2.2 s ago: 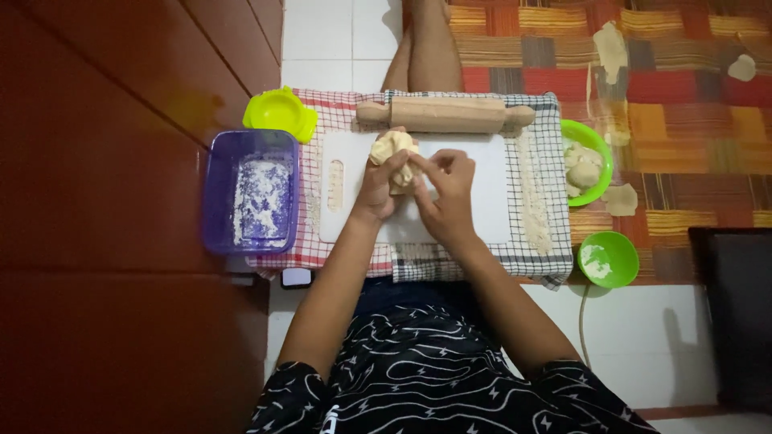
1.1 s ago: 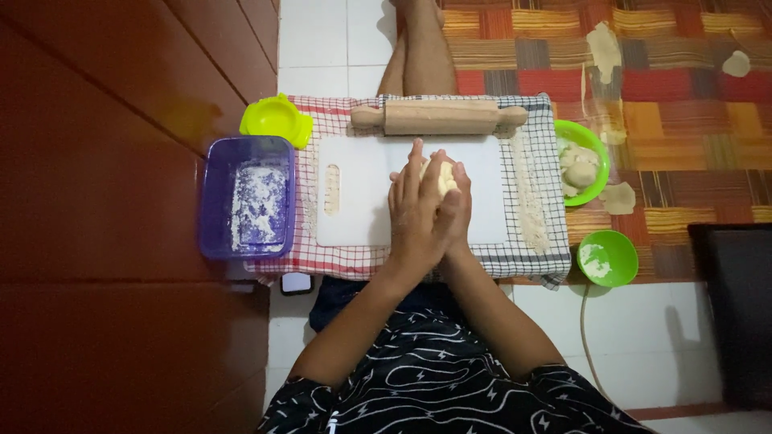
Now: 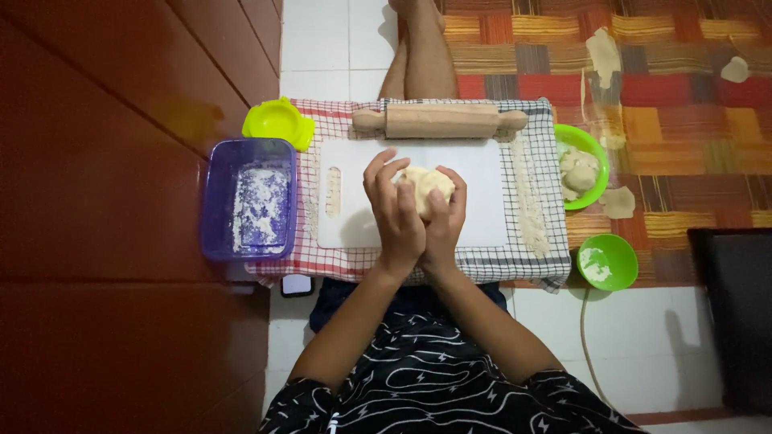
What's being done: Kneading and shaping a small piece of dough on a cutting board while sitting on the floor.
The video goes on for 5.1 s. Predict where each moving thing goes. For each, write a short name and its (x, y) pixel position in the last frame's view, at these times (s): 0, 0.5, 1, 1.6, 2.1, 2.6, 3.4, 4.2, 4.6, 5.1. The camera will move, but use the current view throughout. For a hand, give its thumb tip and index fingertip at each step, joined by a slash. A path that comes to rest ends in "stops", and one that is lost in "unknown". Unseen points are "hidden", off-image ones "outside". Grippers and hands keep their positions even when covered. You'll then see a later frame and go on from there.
pale yellow dough ball: (427, 192) (425, 190) (424, 208) (432, 193) (430, 193) (458, 170) (467, 167) (454, 182) stops
left hand: (430, 188)/(412, 173) (328, 185)/(368, 164) (359, 176)/(412, 144) (382, 179)/(396, 130) (359, 182)/(400, 129) (355, 201)/(396, 138) (322, 186)/(374, 129) (326, 193)/(381, 129) (323, 188)/(376, 132) (322, 174)/(374, 133)
right hand: (441, 190)/(445, 170) (449, 188)/(448, 165) (442, 208)/(427, 181) (467, 178)/(444, 172) (445, 164)/(430, 174) (489, 135)/(467, 147) (504, 136)/(476, 146) (470, 154)/(461, 160) (466, 159)/(453, 164) (479, 151)/(468, 159)

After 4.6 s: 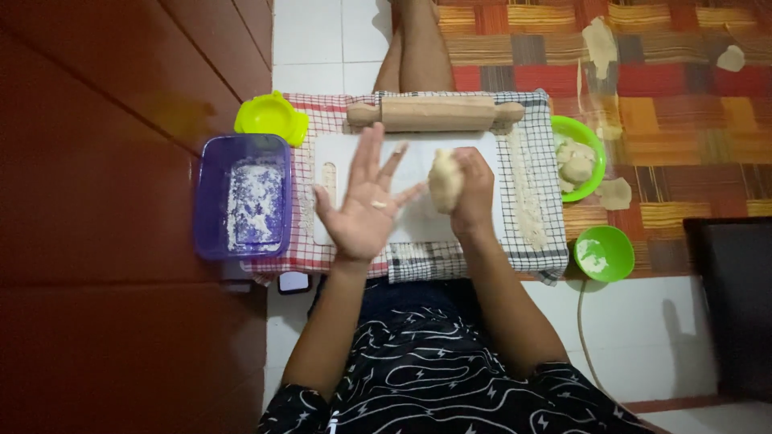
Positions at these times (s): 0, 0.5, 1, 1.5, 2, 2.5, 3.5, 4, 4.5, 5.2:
pale yellow dough ball: (446, 181) (451, 179) (448, 192) (438, 190) (398, 200) (395, 204) (379, 206) (406, 202) (376, 198) (386, 203)
left hand: (315, 186)/(368, 127) (313, 171)/(366, 128) (332, 164)/(369, 124) (343, 173)/(378, 117) (370, 169)/(405, 157) (346, 179)/(381, 174) (312, 190)/(352, 196) (372, 177)/(400, 143) (327, 184)/(365, 158) (387, 198)/(405, 197)
right hand: (460, 154)/(447, 159) (473, 145)/(462, 153) (446, 183)/(461, 162) (443, 178)/(432, 169) (396, 197)/(393, 173) (416, 168)/(442, 127) (461, 171)/(475, 123) (432, 198)/(414, 178) (400, 226)/(437, 131) (420, 206)/(449, 146)

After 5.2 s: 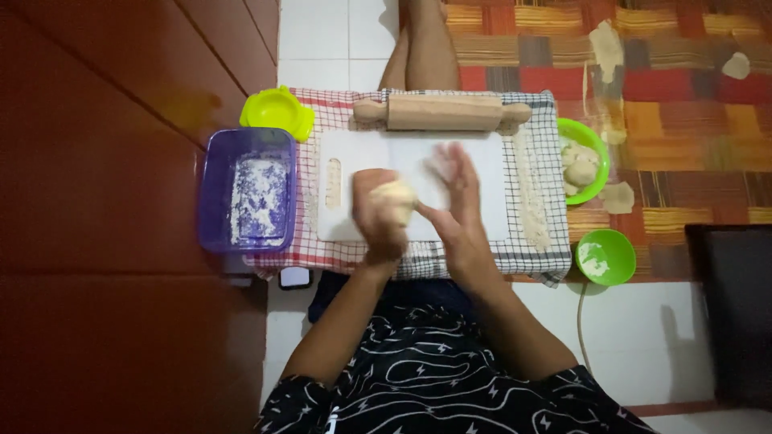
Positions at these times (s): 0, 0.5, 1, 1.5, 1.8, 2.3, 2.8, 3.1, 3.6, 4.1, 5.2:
pale yellow dough ball: (391, 201) (427, 194) (474, 181) (459, 189) (441, 189) (441, 187) (443, 183) (464, 182) (450, 187) (463, 187) (434, 205)
left hand: (392, 197)/(410, 196) (394, 206)/(400, 142) (404, 206)/(396, 134) (407, 209)/(394, 136) (438, 233)/(415, 150) (441, 210)/(422, 148) (402, 201)/(423, 149) (325, 168)/(373, 133) (341, 171)/(377, 131) (340, 165)/(387, 140) (394, 180)/(419, 144)
right hand: (425, 205)/(456, 146) (459, 170)/(452, 154) (509, 167)/(479, 149) (489, 159)/(464, 155) (445, 172)/(434, 171) (434, 170)/(428, 167) (442, 167)/(434, 161) (505, 152)/(481, 147) (484, 153)/(457, 155) (505, 160)/(478, 156) (486, 186)/(445, 181)

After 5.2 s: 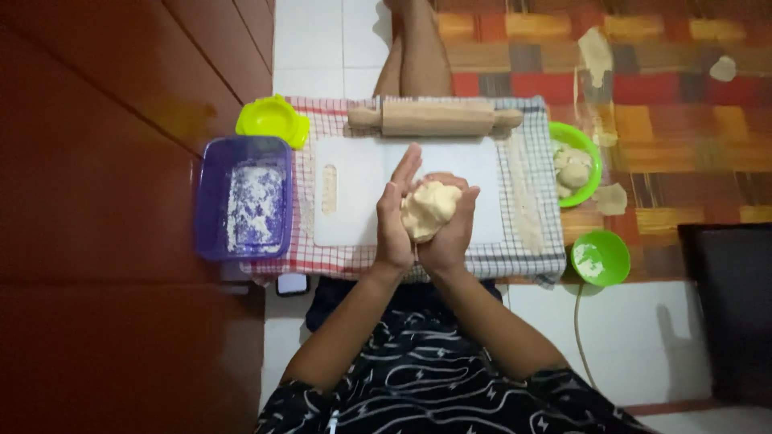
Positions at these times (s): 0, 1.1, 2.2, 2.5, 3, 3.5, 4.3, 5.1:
pale yellow dough ball: (431, 209) (406, 224) (439, 212) (409, 213) (395, 240) (437, 201) (414, 199) (400, 205)
left hand: (391, 185)/(415, 149) (372, 175)/(419, 165) (371, 173)/(413, 156) (372, 172)/(426, 174) (323, 173)/(374, 150) (366, 177)/(403, 156) (379, 181)/(417, 165) (372, 168)/(406, 152)
right hand: (482, 189)/(441, 185) (435, 211)/(432, 148) (467, 190)/(436, 183) (415, 192)/(420, 165) (385, 234)/(379, 219) (489, 171)/(439, 185) (423, 179)/(411, 135) (398, 225)/(409, 162)

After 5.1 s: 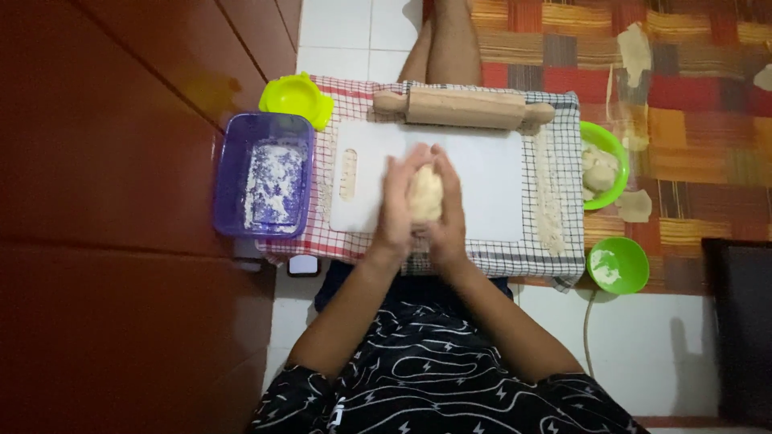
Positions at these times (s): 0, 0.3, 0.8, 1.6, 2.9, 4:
pale yellow dough ball: (425, 195) (449, 186) (473, 174) (472, 169) (423, 166) (377, 166)
left hand: (400, 154)/(434, 142) (417, 188)/(419, 160) (309, 285)/(298, 288) (318, 259)/(303, 270) (429, 162)/(415, 136) (365, 154)/(365, 136)
right hand: (421, 215)/(437, 152) (486, 169)/(450, 152) (504, 156)/(469, 140) (500, 149)/(469, 137) (486, 165)/(462, 130) (403, 117)/(400, 109)

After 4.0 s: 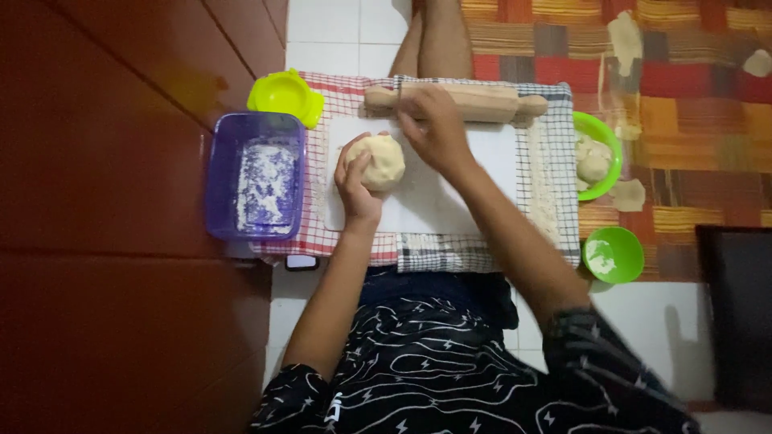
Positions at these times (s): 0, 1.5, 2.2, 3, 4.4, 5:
yellow plastic dumpling mold: (285, 100) (510, 189) (505, 187) (481, 178) (465, 200) (435, 188)
right hand: (401, 112)/(397, 104) (490, 214)/(508, 170) (484, 204)/(483, 179) (460, 194)/(458, 174) (449, 218)/(446, 200) (415, 206)/(414, 190)

